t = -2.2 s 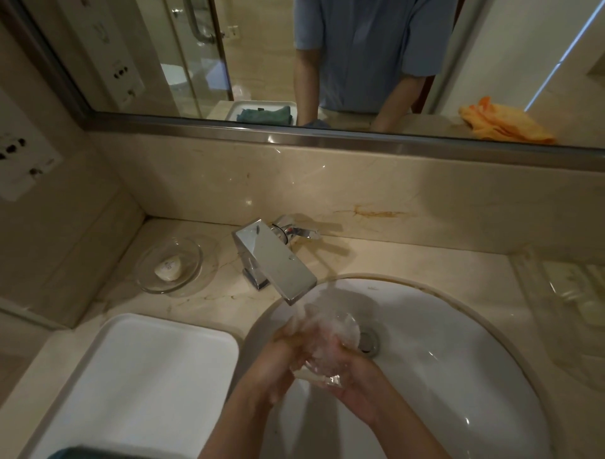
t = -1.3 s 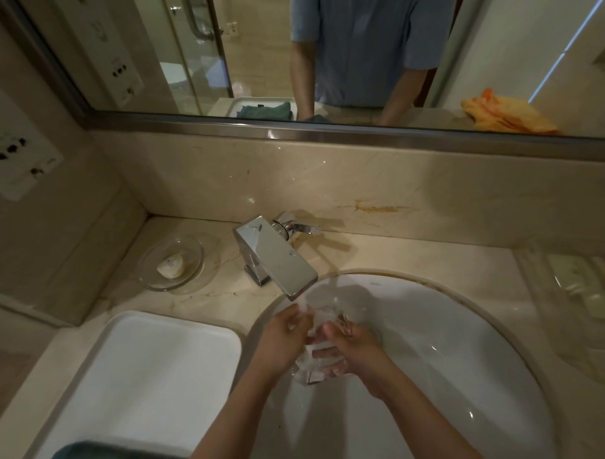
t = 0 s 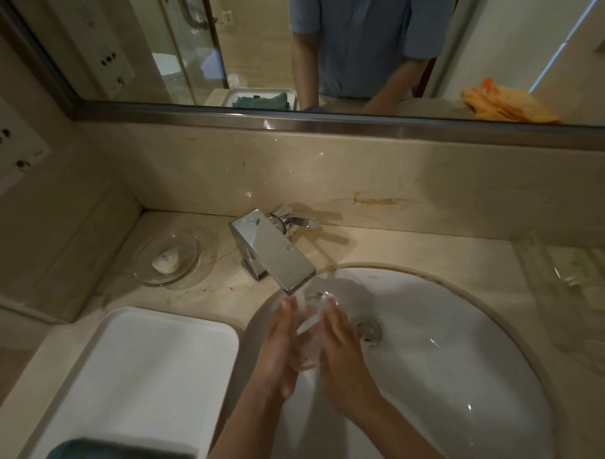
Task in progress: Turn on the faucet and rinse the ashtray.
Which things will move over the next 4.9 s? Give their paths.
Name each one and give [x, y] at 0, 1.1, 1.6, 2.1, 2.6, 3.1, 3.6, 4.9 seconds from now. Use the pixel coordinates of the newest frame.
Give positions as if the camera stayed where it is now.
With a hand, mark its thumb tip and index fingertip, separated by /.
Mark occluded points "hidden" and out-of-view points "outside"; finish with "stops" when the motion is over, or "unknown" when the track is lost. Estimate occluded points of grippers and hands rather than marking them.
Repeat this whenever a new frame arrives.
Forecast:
clear glass ashtray: [310, 331] [309, 346] [310, 357] [306, 338] [308, 340] [312, 331] [321, 325] [312, 324]
left hand: [290, 299]/[317, 297] [278, 318]/[309, 307] [303, 347]/[302, 336] [296, 329]/[309, 320] [297, 336]/[307, 330] [294, 322]/[306, 318] [304, 305]/[323, 303] [292, 307]/[309, 308]
right hand: [320, 333]/[320, 301] [314, 323]/[306, 323] [307, 317]/[297, 329] [328, 286]/[314, 306] [334, 297]/[310, 319] [338, 295]/[306, 311] [351, 291]/[314, 303] [329, 318]/[319, 298]

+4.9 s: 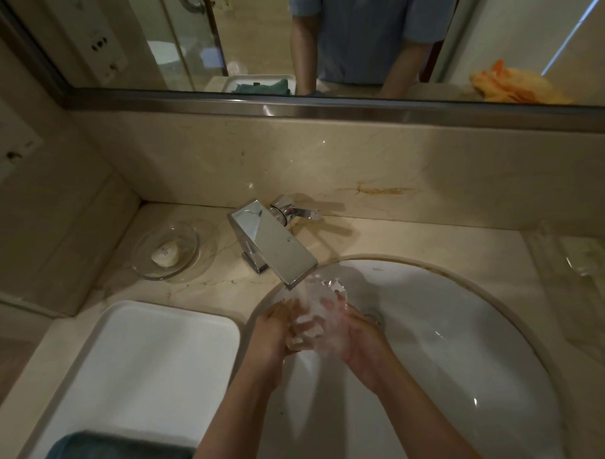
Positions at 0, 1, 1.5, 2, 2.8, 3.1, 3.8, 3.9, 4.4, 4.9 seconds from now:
clear glass ashtray: [315, 317] [310, 340] [308, 330] [303, 311] [298, 323] [301, 320] [311, 339] [311, 343] [312, 336] [316, 332]
left hand: [294, 300]/[312, 301] [298, 333]/[311, 338] [302, 322]/[310, 321] [299, 319]/[308, 315] [294, 320]/[310, 316] [315, 342]/[323, 323] [290, 309]/[303, 306] [297, 301]/[305, 298] [288, 295]/[304, 294] [305, 336]/[304, 293]
right hand: [332, 312]/[322, 291] [314, 310]/[300, 312] [303, 293]/[306, 281] [310, 306]/[326, 281] [314, 319]/[310, 302] [310, 320]/[312, 297] [315, 326]/[317, 305] [310, 324]/[309, 308] [326, 313]/[312, 303] [324, 304]/[315, 298]

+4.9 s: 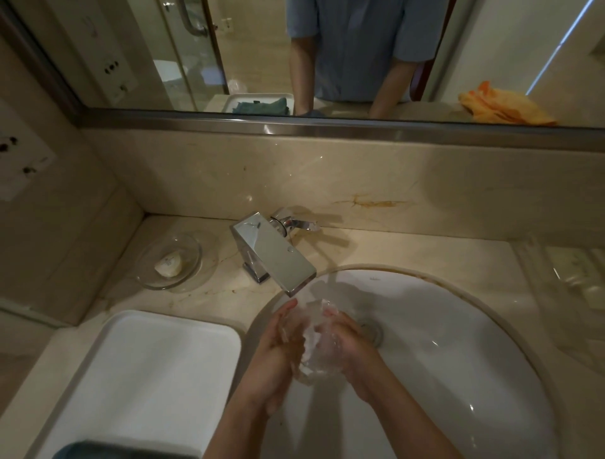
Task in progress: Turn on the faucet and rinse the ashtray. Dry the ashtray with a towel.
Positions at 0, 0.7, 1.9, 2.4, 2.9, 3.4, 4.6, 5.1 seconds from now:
clear glass ashtray: [315, 341] [312, 345] [316, 334] [312, 328] [321, 316] [320, 312] [331, 364] [349, 366]
left hand: [304, 344]/[303, 302] [316, 339]/[312, 315] [309, 318]/[314, 298] [306, 314]/[318, 303] [309, 311]/[319, 301] [305, 310]/[318, 301] [322, 359]/[338, 332] [311, 374]/[332, 347]
right hand: [322, 313]/[314, 307] [317, 314]/[311, 310] [327, 302]/[313, 309] [344, 292]/[331, 287] [316, 230]/[307, 231] [314, 233]/[309, 216] [334, 347]/[328, 334] [379, 358]/[347, 348]

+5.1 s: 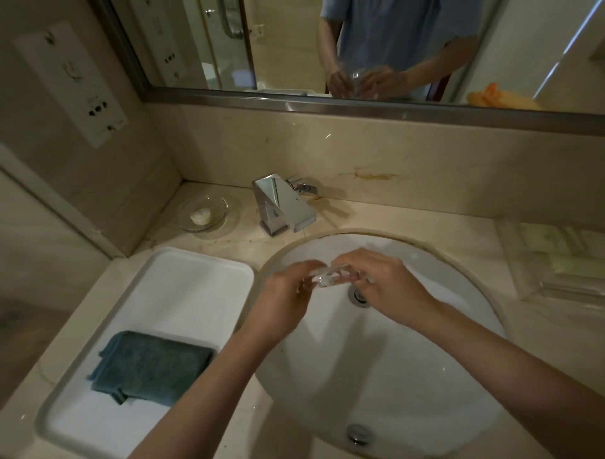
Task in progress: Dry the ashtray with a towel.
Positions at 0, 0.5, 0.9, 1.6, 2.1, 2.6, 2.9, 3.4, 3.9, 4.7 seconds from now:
clear glass ashtray: [335, 277] [340, 285] [364, 267] [316, 329] [212, 346] [208, 322] [231, 307] [223, 314] [221, 336] [203, 335]
teal towel: [151, 367] [151, 367] [151, 367] [151, 367] [161, 375] [41, 362] [171, 324] [185, 335] [144, 361] [122, 358]
left hand: [306, 281]/[323, 263] [311, 287]/[329, 260] [246, 302]/[237, 270] [135, 364]/[139, 331] [167, 367]/[177, 328] [60, 333]/[76, 299] [170, 293]/[156, 254] [164, 302]/[177, 280] [105, 320]/[117, 308] [120, 312]/[113, 290]
right hand: [358, 274]/[334, 263] [361, 288]/[327, 257] [390, 279]/[363, 258] [315, 334]/[307, 318] [208, 342]/[208, 324] [202, 317]/[208, 294] [215, 298]/[212, 272] [211, 308]/[216, 284] [216, 328]/[225, 309] [198, 329]/[204, 306]

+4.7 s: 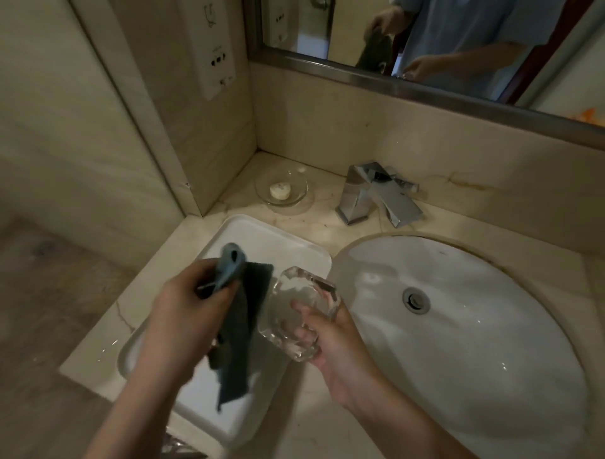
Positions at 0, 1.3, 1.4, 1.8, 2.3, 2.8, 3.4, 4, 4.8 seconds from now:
clear glass ashtray: [299, 313] [318, 255] [319, 254] [325, 249] [308, 258] [305, 261] [309, 277] [324, 257] [328, 296]
teal towel: [236, 322] [307, 266] [310, 264] [298, 256] [284, 336] [320, 326] [308, 275] [302, 272] [339, 283]
left hand: [238, 275]/[238, 253] [301, 307]/[344, 254] [308, 303]/[340, 246] [324, 274]/[331, 215] [298, 295]/[313, 300] [311, 317]/[347, 319] [327, 300]/[342, 233] [323, 267]/[323, 240] [329, 257]/[357, 262]
right hand: [293, 307]/[301, 285] [358, 233]/[294, 234] [356, 234]/[298, 233] [332, 239]/[317, 204] [294, 266]/[293, 223] [347, 240]/[280, 250] [345, 264]/[298, 242] [327, 258]/[328, 227] [298, 306]/[307, 267]

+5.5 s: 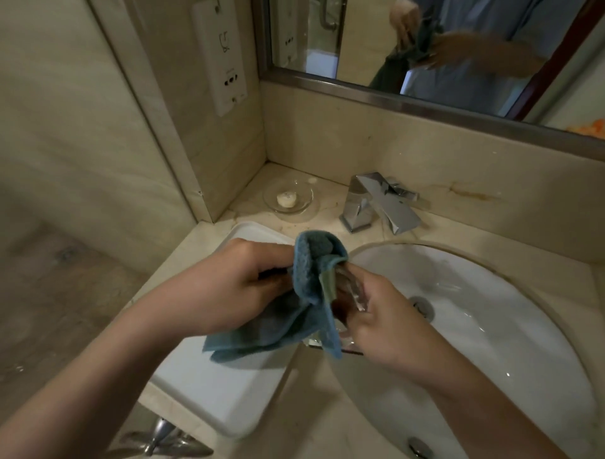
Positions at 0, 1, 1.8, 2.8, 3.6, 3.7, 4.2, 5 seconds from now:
clear glass ashtray: [329, 305] [350, 269] [358, 258] [318, 279] [312, 267] [315, 264] [306, 263] [320, 262]
teal towel: [298, 298] [304, 291] [303, 296] [281, 308] [283, 311] [283, 308] [274, 305] [279, 299]
left hand: [303, 269]/[328, 277] [279, 266]/[310, 260] [288, 263]/[310, 250] [278, 297]/[292, 265] [262, 280]/[285, 265] [267, 282]/[285, 259] [263, 291]/[279, 270] [262, 271]/[279, 263]
right hand: [325, 299]/[296, 277] [324, 265]/[314, 252] [338, 265]/[325, 227] [317, 257]/[308, 257] [318, 257]/[301, 252] [322, 254]/[303, 249] [308, 270]/[307, 265] [314, 258]/[310, 249]

